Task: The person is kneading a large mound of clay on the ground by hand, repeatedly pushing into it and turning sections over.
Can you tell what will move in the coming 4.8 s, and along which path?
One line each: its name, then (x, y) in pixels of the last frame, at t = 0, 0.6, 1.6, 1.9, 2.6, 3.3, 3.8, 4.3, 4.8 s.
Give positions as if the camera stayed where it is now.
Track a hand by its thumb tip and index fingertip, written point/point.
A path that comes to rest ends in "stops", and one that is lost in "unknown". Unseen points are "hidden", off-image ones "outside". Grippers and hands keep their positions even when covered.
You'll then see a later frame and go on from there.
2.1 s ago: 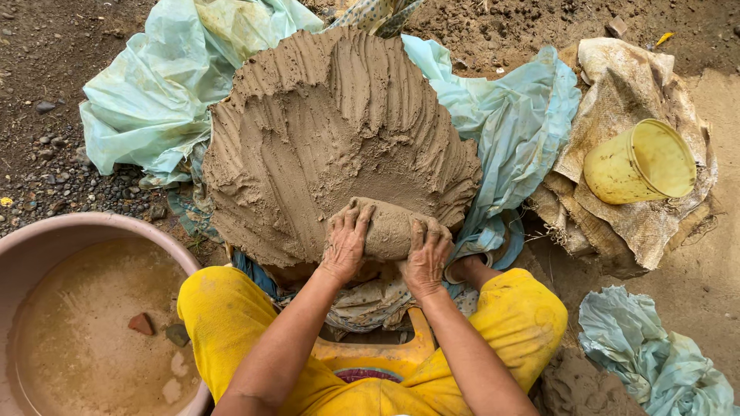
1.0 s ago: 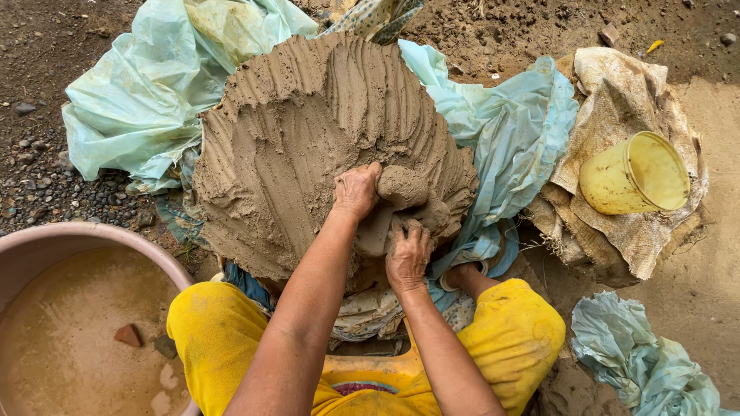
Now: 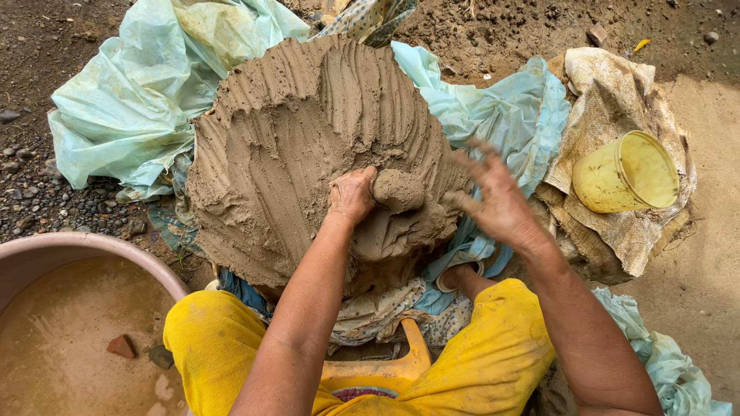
small lump of brown clay: (395, 203) (385, 232) (388, 220) (389, 247) (387, 207) (390, 244) (393, 204) (392, 244) (394, 206)
left hand: (370, 188)/(370, 179) (378, 262)/(362, 208) (375, 249)/(369, 203) (375, 224)/(328, 205) (356, 193)/(364, 186) (369, 247)/(381, 218) (368, 194)/(373, 185) (370, 260)/(382, 224) (372, 192)/(378, 186)
right hand: (449, 198)/(453, 162) (393, 264)/(410, 216) (400, 248)/(419, 206) (393, 271)/(424, 230) (417, 206)/(416, 180) (408, 246)/(406, 224) (422, 201)/(416, 177) (401, 268)/(401, 234) (405, 216)/(412, 182)

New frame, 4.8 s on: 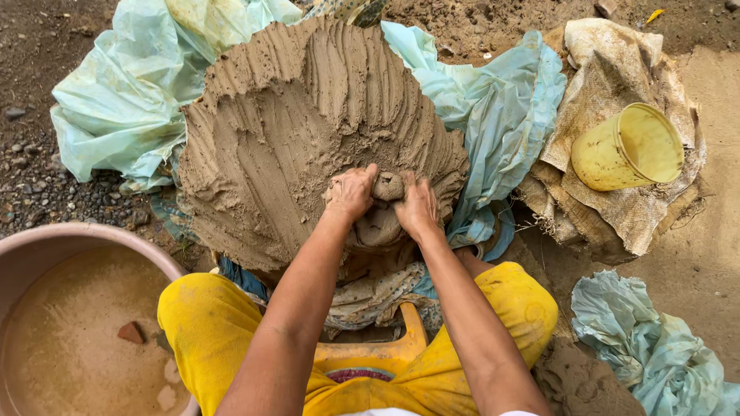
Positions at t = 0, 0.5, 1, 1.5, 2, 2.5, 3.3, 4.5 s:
small lump of brown clay: (384, 201) (388, 209) (402, 257) (362, 204) (376, 227) (373, 188) (374, 240) (374, 239)
left hand: (362, 188)/(367, 182) (349, 197)/(361, 193) (359, 275)/(356, 250) (313, 237)/(316, 235) (376, 260)/(341, 200) (340, 180)/(340, 162) (361, 276)/(345, 234) (361, 263)/(337, 219)
right hand: (396, 211)/(401, 177) (422, 225)/(436, 207) (432, 272)/(450, 248) (399, 266)/(377, 236) (377, 274)/(405, 206) (385, 195)/(405, 155) (407, 255)/(413, 239) (438, 308)/(429, 306)

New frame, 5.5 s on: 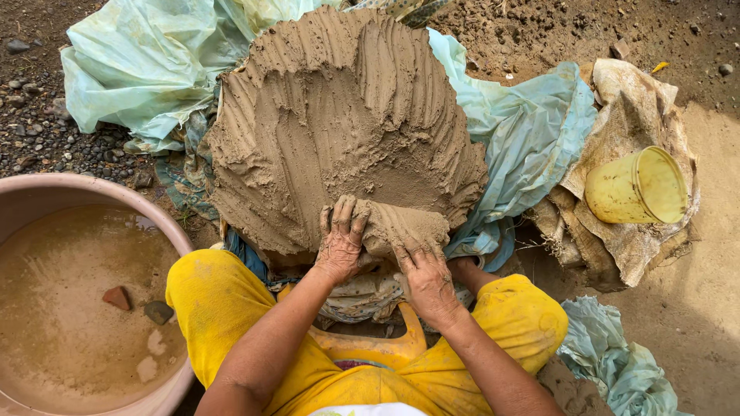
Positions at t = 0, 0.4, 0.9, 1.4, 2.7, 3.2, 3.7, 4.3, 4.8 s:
small lump of brown clay: (393, 230) (398, 226) (402, 194) (411, 218) (409, 226) (416, 198) (404, 200) (416, 235) (419, 202)
left hand: (383, 256)/(368, 207) (402, 243)/(382, 185) (369, 189)/(372, 178) (409, 225)/(387, 187) (393, 226)/(406, 206) (436, 218)/(406, 156) (365, 199)/(373, 172) (401, 225)/(435, 194) (426, 168)/(405, 141)
right hand: (403, 276)/(398, 242) (397, 257)/(415, 203) (427, 191)/(428, 168) (418, 243)/(435, 203) (426, 244)/(420, 207) (435, 202)/(433, 174) (434, 197)/(440, 169) (431, 267)/(446, 244) (452, 198)/(451, 183)

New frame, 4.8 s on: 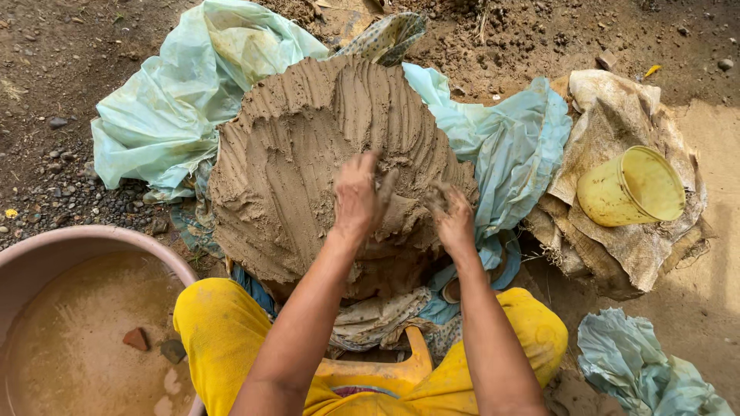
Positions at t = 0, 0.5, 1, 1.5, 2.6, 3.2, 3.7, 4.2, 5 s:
small lump of brown clay: (400, 213) (383, 239) (390, 190) (384, 239) (386, 235) (393, 195) (389, 242) (394, 205) (393, 227)
left hand: (399, 179)/(379, 156) (373, 258)/(358, 223) (355, 182)/(360, 164) (366, 260)/(364, 209) (385, 271)/(364, 209) (364, 186)/(366, 174) (376, 275)/(371, 212) (368, 189)/(371, 181) (390, 248)/(382, 196)
right hand: (433, 206)/(433, 192) (386, 274)/(416, 227) (415, 196)/(424, 167) (392, 267)/(414, 224) (388, 260)/(418, 217) (418, 193)/(422, 177) (390, 270)/(418, 224) (422, 215)/(430, 187) (402, 254)/(419, 214)

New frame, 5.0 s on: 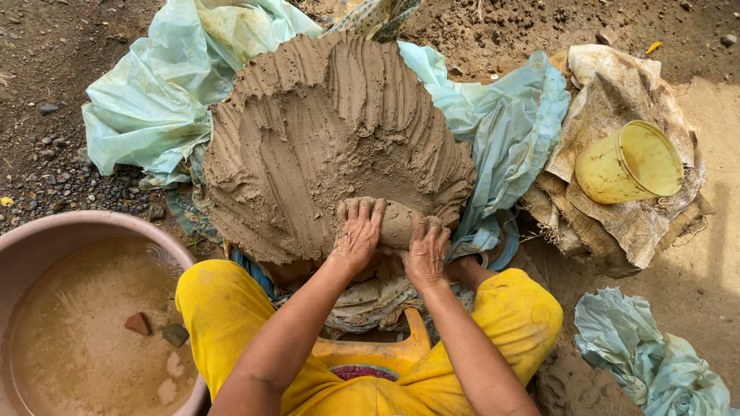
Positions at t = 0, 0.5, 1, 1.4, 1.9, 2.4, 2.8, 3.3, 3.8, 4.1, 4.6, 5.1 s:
small lump of brown clay: (393, 226) (400, 197) (393, 234) (398, 205) (392, 213) (392, 206) (393, 222) (386, 220) (400, 210) (374, 231) (376, 201) (382, 230)
left hand: (390, 248)/(381, 196) (371, 186)/(378, 180) (387, 246)/(387, 213) (372, 179)/(381, 181) (402, 252)/(382, 218) (387, 222)/(366, 189) (372, 235)/(366, 206) (404, 237)/(427, 213) (409, 170)/(355, 127) (374, 256)/(339, 203) (342, 192)/(342, 185) (365, 230)/(335, 191)
right hand: (403, 254)/(419, 213) (426, 206)/(431, 183) (403, 264)/(409, 223) (423, 207)/(422, 177) (427, 215)/(432, 187) (426, 214)/(430, 187) (414, 239)/(431, 216) (394, 252)/(414, 227) (426, 191)/(433, 178) (381, 259)/(407, 215) (404, 203)/(409, 174) (380, 269)/(411, 225)

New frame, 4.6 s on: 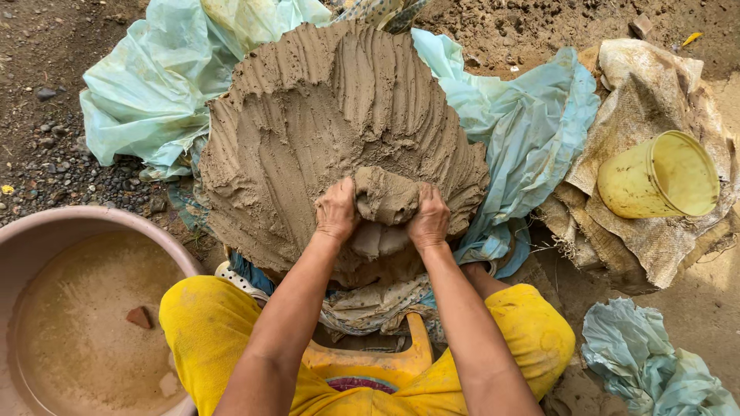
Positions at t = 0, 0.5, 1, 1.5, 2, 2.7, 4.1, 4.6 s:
small lump of brown clay: (384, 206) (389, 244) (386, 229) (393, 213) (388, 229) (390, 231) (391, 245) (406, 202)
left hand: (347, 194)/(349, 187) (370, 246)/(340, 198) (363, 243)/(364, 202) (379, 247)/(360, 190) (363, 241)/(367, 200) (383, 252)/(362, 197) (388, 264)/(383, 216) (374, 193)/(381, 185)
right hand: (414, 210)/(420, 180) (386, 285)/(420, 240) (401, 252)/(421, 211) (393, 245)/(429, 197) (402, 254)/(424, 213) (393, 255)/(431, 213) (402, 266)/(415, 230) (432, 209)/(436, 185)

